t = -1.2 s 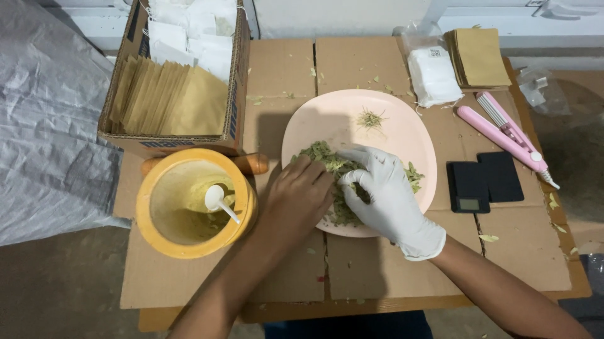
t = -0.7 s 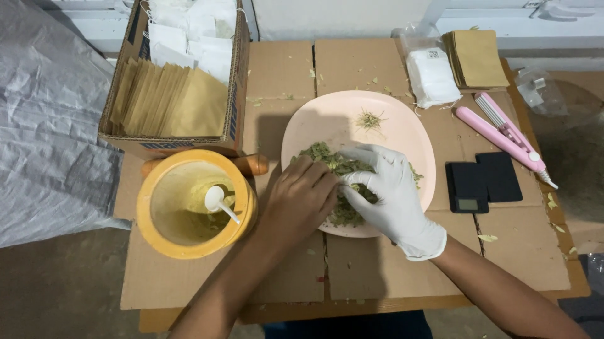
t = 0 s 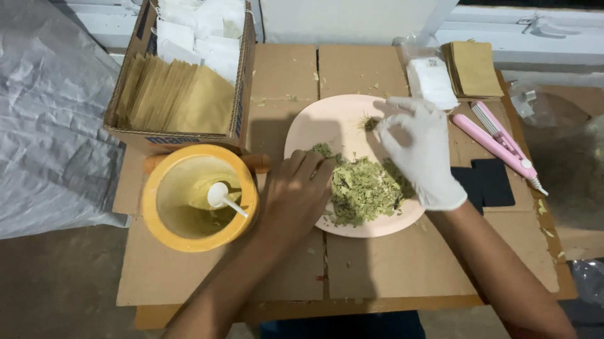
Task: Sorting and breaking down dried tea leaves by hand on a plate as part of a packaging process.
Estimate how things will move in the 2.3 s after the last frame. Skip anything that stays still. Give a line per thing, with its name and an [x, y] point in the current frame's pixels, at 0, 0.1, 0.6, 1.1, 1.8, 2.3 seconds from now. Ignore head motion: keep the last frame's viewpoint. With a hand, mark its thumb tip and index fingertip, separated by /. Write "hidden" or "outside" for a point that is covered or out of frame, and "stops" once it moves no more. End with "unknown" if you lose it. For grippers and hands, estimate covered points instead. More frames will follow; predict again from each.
left hand: [322, 174]/[329, 167] [319, 176]/[327, 168] [304, 169]/[308, 166] [311, 174]/[317, 163] [310, 175]/[317, 164] [310, 192]/[319, 173]
right hand: [379, 125]/[384, 130] [383, 124]/[383, 125] [356, 153]/[354, 154] [362, 171]/[349, 167] [348, 171]/[328, 163] [336, 173]/[332, 148]

